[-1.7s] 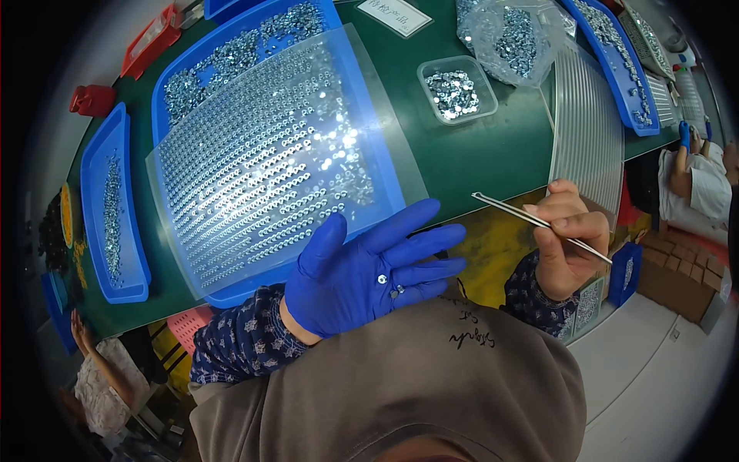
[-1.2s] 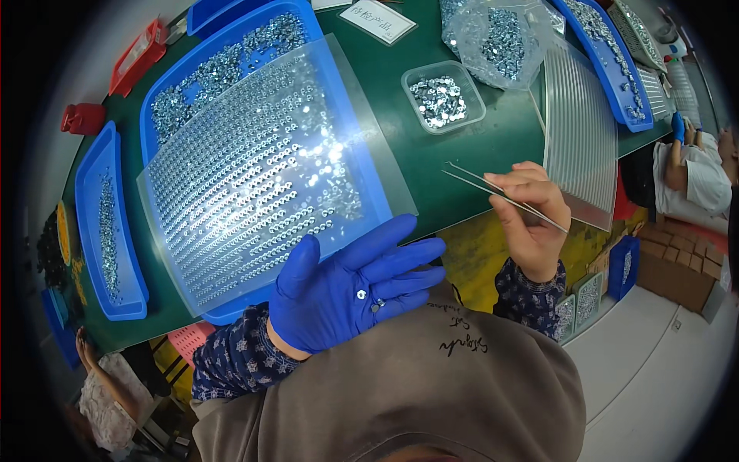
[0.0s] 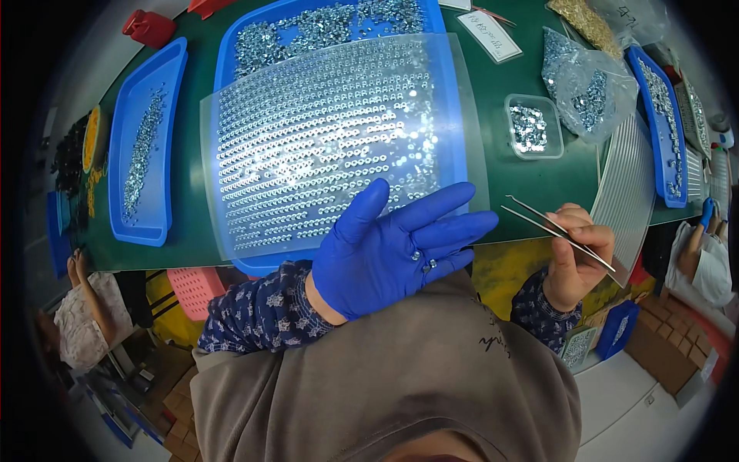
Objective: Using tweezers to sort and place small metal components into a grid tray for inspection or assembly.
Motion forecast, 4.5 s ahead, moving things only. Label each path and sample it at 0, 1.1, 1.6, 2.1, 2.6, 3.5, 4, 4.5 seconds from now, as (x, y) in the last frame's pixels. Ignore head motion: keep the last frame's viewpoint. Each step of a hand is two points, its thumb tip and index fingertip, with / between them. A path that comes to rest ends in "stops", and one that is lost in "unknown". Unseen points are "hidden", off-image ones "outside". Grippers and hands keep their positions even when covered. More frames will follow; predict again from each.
metal tweezers: (560, 232) (486, 301) (492, 283) (492, 280) (496, 276) (600, 177) (602, 184) (581, 179)
small shiny metal component: (416, 255) (396, 262) (400, 256) (403, 258) (406, 260) (404, 270) (387, 274) hidden
small shiny metal component: (432, 263) (412, 269) (414, 264) (417, 263) (419, 262) (422, 279) (407, 283) hidden
small shiny metal component: (426, 268) (407, 275) (409, 267) (417, 266) (424, 266) hidden hidden hidden
left hand: (382, 176)/(467, 192) (358, 181)/(450, 193) (373, 183)/(455, 191) unknown
right hand: (556, 241)/(577, 233) (479, 311)/(496, 300) (485, 295)/(508, 284) (488, 295)/(513, 278) (492, 285)/(514, 273) (597, 176)/(606, 174) (600, 185)/(609, 182) (584, 192)/(598, 180)

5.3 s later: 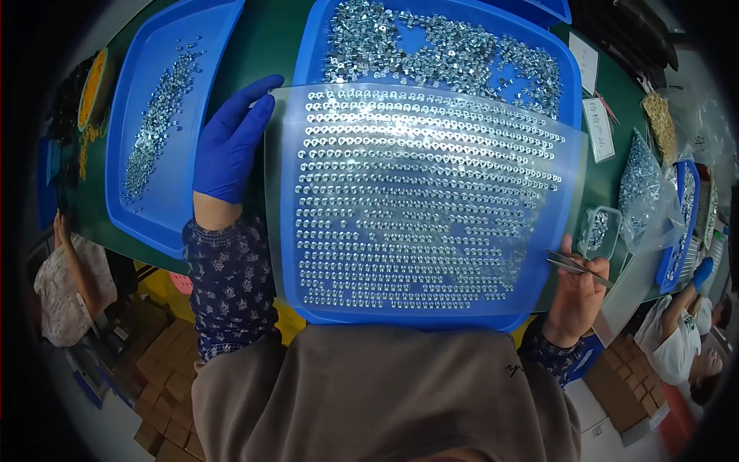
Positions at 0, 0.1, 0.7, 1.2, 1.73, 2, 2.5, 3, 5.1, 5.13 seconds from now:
metal tweezers: (580, 269) (579, 269) (576, 280) (504, 308) (454, 261) (454, 258) (438, 263) (439, 210) (622, 246) (611, 251)
left hand: (268, 99)/(273, 81) (270, 102)/(276, 83) (276, 112)/(285, 94) (205, 114)/(246, 83) (208, 129)/(257, 92) (202, 133)/(260, 103) (237, 162)/(311, 183) (201, 126)/(236, 95) (237, 101)/(267, 81) (236, 101)/(267, 81)
right hand: (588, 279)/(591, 264) (587, 280)/(589, 266) (588, 287)/(588, 278) (493, 317)/(512, 308) (454, 257)/(443, 258) (456, 252)/(445, 255) (419, 301)/(470, 269) (426, 212)/(419, 202) (631, 259)/(632, 239) (624, 263)/(625, 244)

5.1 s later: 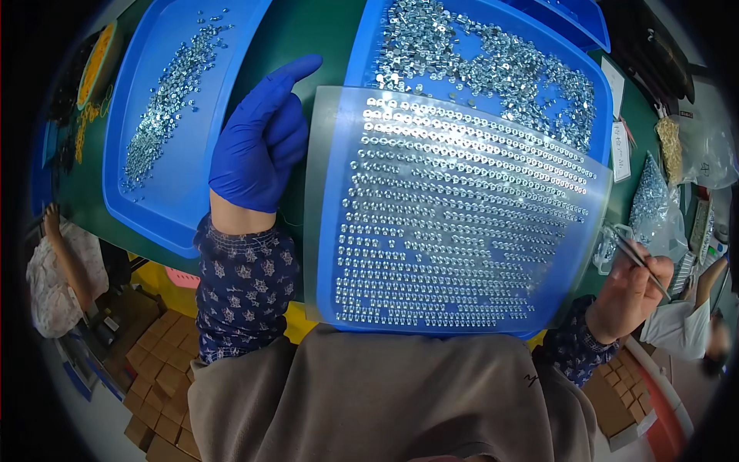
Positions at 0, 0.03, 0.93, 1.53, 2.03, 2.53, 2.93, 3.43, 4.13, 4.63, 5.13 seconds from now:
metal tweezers: (637, 260) (629, 264) (498, 265) (641, 280) (639, 283) (597, 306) (568, 300) (544, 286) (538, 274) (582, 277) (598, 281)
right hand: (644, 271)/(646, 254) (639, 276)/(641, 259) (491, 264)/(502, 261) (640, 288)/(646, 283) (637, 286)/(641, 283) (595, 316)/(610, 315) (554, 305)/(583, 305) (533, 288)/(557, 290) (533, 281)/(542, 277) (569, 282)/(592, 282) (597, 288)/(609, 284)

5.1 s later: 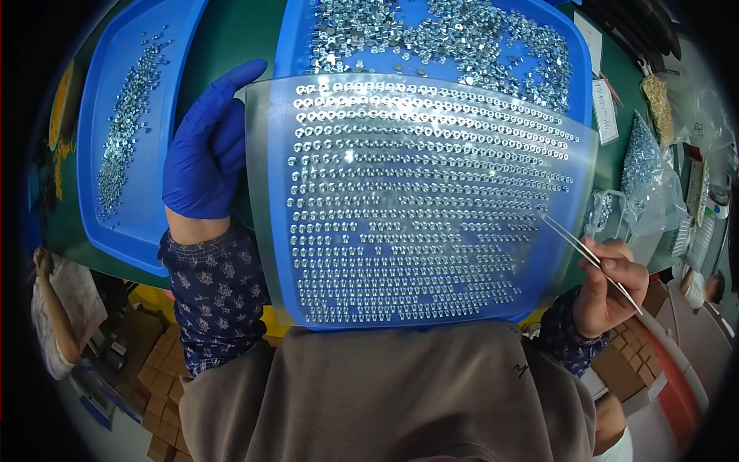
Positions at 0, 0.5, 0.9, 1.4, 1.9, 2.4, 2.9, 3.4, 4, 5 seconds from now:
metal tweezers: (595, 261) (556, 283) (543, 289) (548, 284) (552, 270) (638, 261) (604, 285) (560, 292) (550, 292) (544, 282)
left hand: (222, 87)/(255, 68) (222, 87)/(255, 67) (222, 87)/(256, 68) (225, 85)/(259, 68) (220, 87)/(253, 68) (221, 88)/(253, 71) (223, 86)/(256, 68) (224, 86)/(262, 68) (225, 89)/(261, 69) (235, 88)/(270, 66)
right hand: (594, 269)/(607, 263) (545, 284)/(570, 285) (531, 294)/(555, 293) (536, 290)/(561, 291) (537, 268)/(558, 268) (634, 259)/(639, 257) (604, 285)/(621, 288) (543, 297)/(574, 298) (531, 296)/(562, 295) (541, 291)/(564, 287)

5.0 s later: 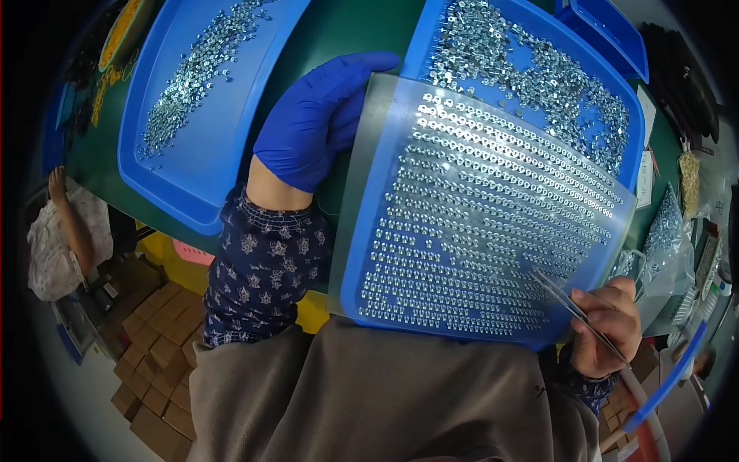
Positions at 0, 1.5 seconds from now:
metal tweezers: (580, 313) (615, 297)
left hand: (357, 69)/(390, 61) (373, 85)/(383, 74)
right hand: (577, 320)/(594, 320) (627, 316)/(626, 296)

